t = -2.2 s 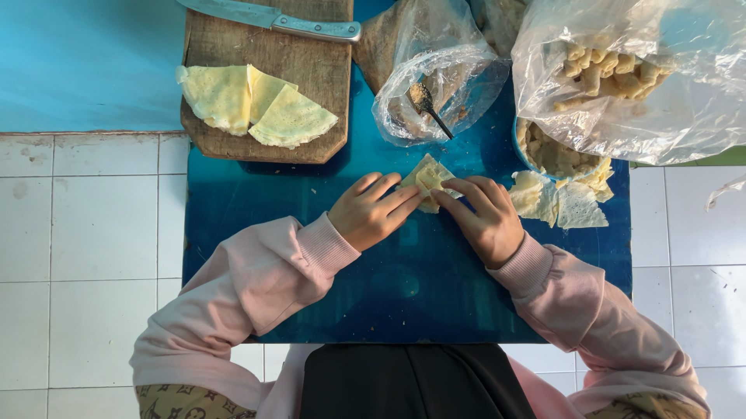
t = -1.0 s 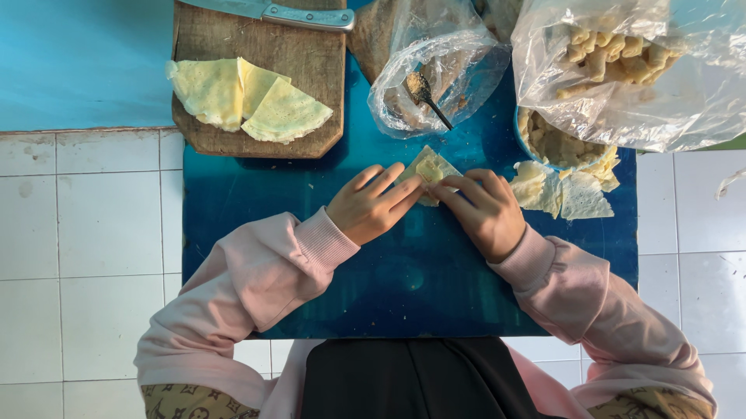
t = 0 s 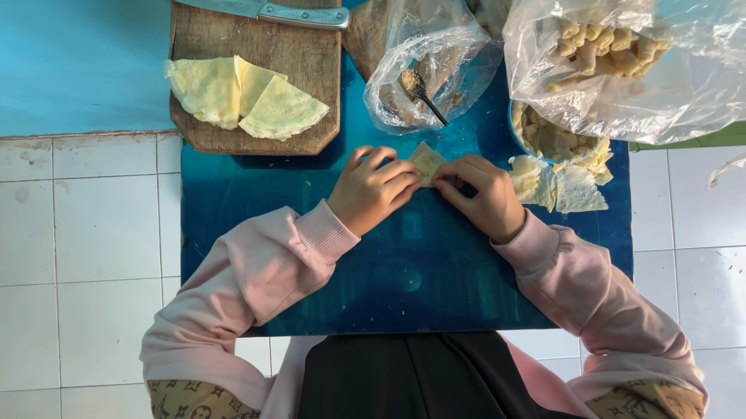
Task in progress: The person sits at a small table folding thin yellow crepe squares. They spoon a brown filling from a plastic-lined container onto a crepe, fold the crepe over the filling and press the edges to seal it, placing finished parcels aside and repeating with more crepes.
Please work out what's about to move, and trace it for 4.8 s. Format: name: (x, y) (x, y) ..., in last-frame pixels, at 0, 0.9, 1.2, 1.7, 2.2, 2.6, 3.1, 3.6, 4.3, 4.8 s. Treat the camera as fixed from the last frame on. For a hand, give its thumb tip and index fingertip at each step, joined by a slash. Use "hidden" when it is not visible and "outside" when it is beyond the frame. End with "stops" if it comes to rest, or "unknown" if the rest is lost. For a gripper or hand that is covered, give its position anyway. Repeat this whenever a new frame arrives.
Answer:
right hand: (437, 186)/(440, 177) (453, 186)/(428, 173) (441, 206)/(424, 192) (453, 183)/(447, 174) (437, 183)/(437, 169) (434, 182)/(435, 166) (442, 196)/(433, 184) (438, 184)/(433, 174) (437, 178)/(432, 171) (435, 186)/(435, 173)

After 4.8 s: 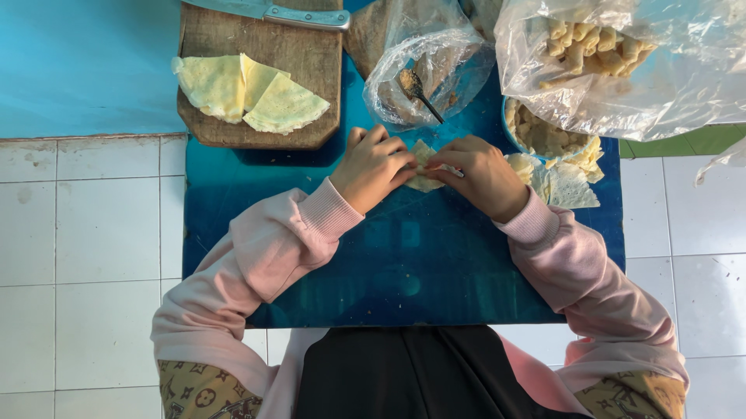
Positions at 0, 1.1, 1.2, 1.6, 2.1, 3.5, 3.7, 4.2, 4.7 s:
thin yellow crepe wrapper with filling: (421, 161) (420, 159) (421, 159) (421, 157) (418, 156) (420, 148) (422, 148) (420, 144) (421, 137)
left hand: (413, 175)/(409, 167) (411, 166)/(407, 160) (413, 165)/(411, 161) (415, 166)/(411, 160) (414, 166)/(409, 158) (417, 153)/(411, 146) (420, 148)/(414, 141) (412, 146)/(414, 140) (405, 172)/(404, 141)
right hand: (430, 178)/(431, 166) (432, 169)/(427, 163) (432, 174)/(427, 164) (432, 168)/(427, 158) (428, 171)/(427, 154) (430, 156)/(426, 145) (432, 159)/(427, 140) (438, 153)/(430, 139) (436, 147)/(428, 128)

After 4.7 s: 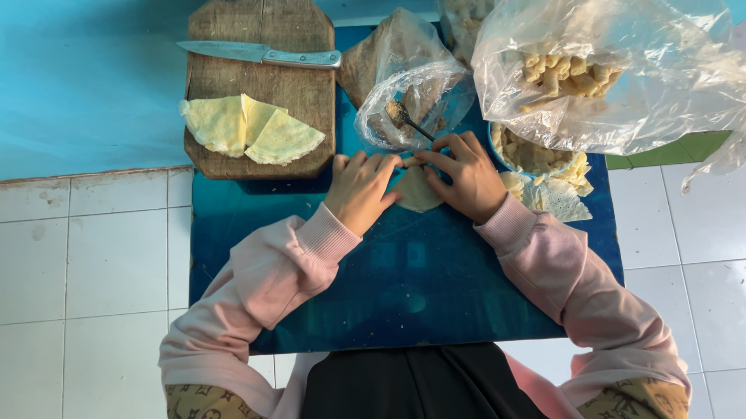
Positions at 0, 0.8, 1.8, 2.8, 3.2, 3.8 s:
thin yellow crepe wrapper with filling: (411, 162) (440, 180) hidden hidden hidden hidden
thin yellow crepe wedge: (417, 191) (425, 198) (427, 197) (414, 202) (413, 203) (408, 205)
left hand: (398, 195)/(396, 167) (403, 204)/(396, 195) (394, 211)/(407, 188) (393, 208)/(396, 197) (392, 210)/(392, 201) (391, 57)/outside
right hand: (426, 171)/(417, 154) (454, 189)/(457, 178) (620, 85)/(625, 71) (410, 128)/(417, 119) (384, 81)/(375, 63) (429, 123)/(425, 120)

